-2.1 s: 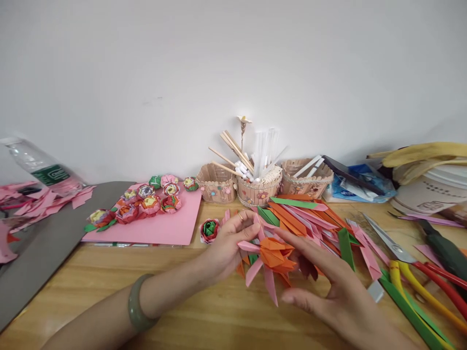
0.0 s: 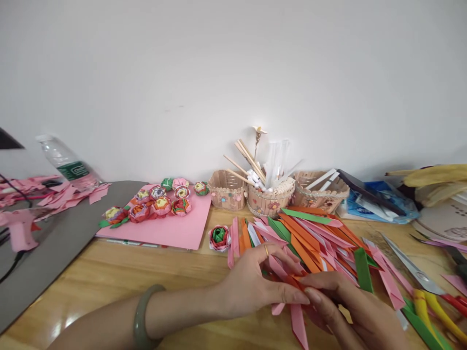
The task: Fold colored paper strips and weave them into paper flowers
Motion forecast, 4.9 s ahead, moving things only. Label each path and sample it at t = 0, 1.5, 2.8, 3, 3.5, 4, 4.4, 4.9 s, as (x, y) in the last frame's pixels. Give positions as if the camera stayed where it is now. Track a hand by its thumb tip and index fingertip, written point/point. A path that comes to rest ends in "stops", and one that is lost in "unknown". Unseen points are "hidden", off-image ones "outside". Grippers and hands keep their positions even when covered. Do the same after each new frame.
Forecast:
orange and pink paper flower: (292, 290) (252, 312) stops
stack of colored paper sheets: (162, 226) (161, 216) (152, 217) (152, 217) (154, 217) (153, 216) (157, 214) (156, 212)
left hand: (317, 300)/(306, 276) (156, 222)/(173, 211) (157, 231)/(162, 225) (157, 234)/(163, 224) (157, 233)/(164, 224) (157, 223)/(162, 221) (154, 217)/(160, 218) (156, 228)/(159, 219)
right hand: (308, 292)/(297, 294) (202, 258)/(199, 261) (173, 216)/(179, 218) (173, 216)/(179, 218) (173, 217)/(179, 218) (175, 216)/(180, 211) (182, 232)/(177, 217) (175, 213)/(185, 210)

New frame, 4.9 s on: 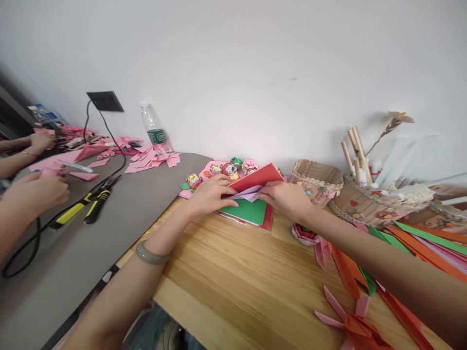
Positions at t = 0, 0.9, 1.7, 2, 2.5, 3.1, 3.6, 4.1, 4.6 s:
left hand: (239, 206)/(237, 197) (235, 194)/(233, 197) (236, 195)/(233, 197) (236, 197)/(234, 197) (237, 198)/(236, 200) (237, 198)/(234, 200) (237, 198)/(233, 201) (237, 198)/(233, 201) (239, 205)/(235, 201)
right hand: (256, 195)/(262, 195) (259, 220)/(261, 216) (260, 222)/(266, 224) (263, 211)/(269, 219) (258, 222)/(245, 204) (263, 221)/(265, 225) (262, 210)/(258, 208) (258, 201)/(257, 204) (260, 197)/(258, 200)

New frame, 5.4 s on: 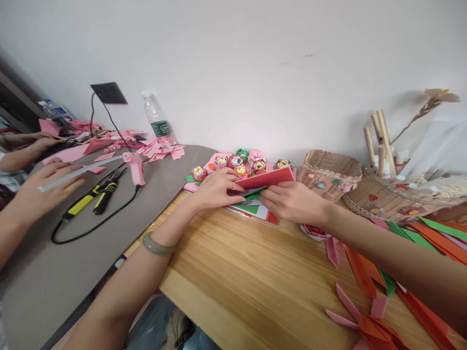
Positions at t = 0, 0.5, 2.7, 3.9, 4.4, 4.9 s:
stack of colored paper sheets: (255, 187) (255, 188) hidden (231, 196) stops

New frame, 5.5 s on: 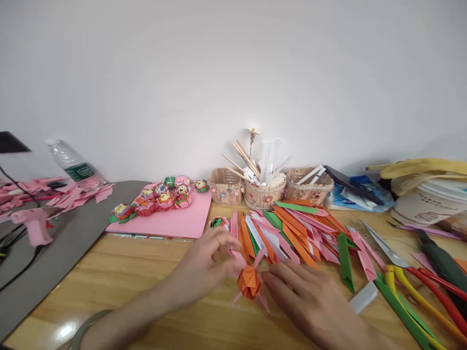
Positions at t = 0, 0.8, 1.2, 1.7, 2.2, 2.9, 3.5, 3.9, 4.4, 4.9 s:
orange and pink paper flower: (250, 280) (269, 261) (269, 261) (272, 263) (273, 264) (271, 282) (272, 277) (271, 273) stops
left hand: (244, 268)/(244, 254) (264, 257)/(270, 251) (262, 259)/(268, 252) (270, 260)/(276, 260) (270, 266)/(272, 270) (279, 266)/(268, 262) (269, 258)/(271, 262) (275, 258)/(267, 257) (268, 257)/(264, 261) (272, 249)/(272, 246)
right hand: (271, 287)/(261, 286) (277, 260)/(267, 244) (280, 263)/(272, 251) (283, 264)/(276, 256) (283, 270)/(282, 276) (274, 257)/(282, 263) (280, 264)/(281, 273) (275, 256)/(272, 259) (272, 257)/(271, 265) (283, 261)/(277, 263)

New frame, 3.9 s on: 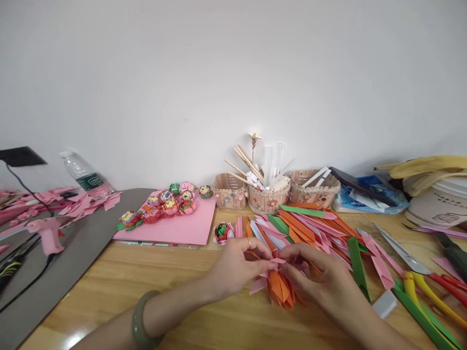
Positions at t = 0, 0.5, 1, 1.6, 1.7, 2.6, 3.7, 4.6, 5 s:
orange and pink paper flower: (278, 281) (275, 281) (275, 279) (271, 253) (270, 251) (264, 250) (281, 268) stops
left hand: (282, 265)/(273, 264) (274, 264)/(271, 268) (278, 256)/(278, 253) (269, 250)/(265, 252) (266, 246)/(262, 249) (255, 240)/(254, 244) (278, 267)/(278, 260) (273, 267)/(276, 270) (269, 270)/(278, 280)
right hand: (281, 263)/(278, 267) (279, 265)/(278, 273) (290, 268)/(284, 271) (280, 254)/(284, 270) (279, 253)/(282, 270) (282, 259)/(286, 275) (292, 265)/(283, 260) (303, 275)/(287, 271) (316, 294)/(286, 283)

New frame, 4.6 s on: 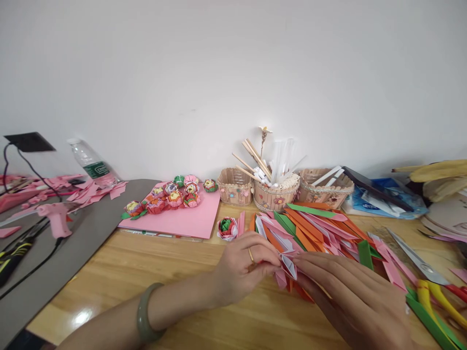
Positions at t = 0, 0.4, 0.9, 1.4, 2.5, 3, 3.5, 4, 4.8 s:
orange and pink paper flower: (287, 266) (289, 267) (284, 295) (286, 297) (279, 290) (284, 283) (285, 286) (282, 254) (280, 254)
left hand: (281, 266)/(284, 270) (276, 269)/(285, 279) (287, 286)/(283, 286) (295, 280)/(282, 273) (282, 271)/(287, 279) (282, 265)/(281, 268) (281, 267)/(281, 277) (273, 248)/(280, 250) (267, 248)/(272, 252)
right hand: (314, 277)/(296, 271) (327, 298)/(294, 283) (297, 287)/(296, 297) (288, 279)/(297, 287) (301, 284)/(291, 282) (293, 268)/(289, 271) (293, 270)/(291, 278) (300, 264)/(295, 261) (283, 264)/(294, 281)

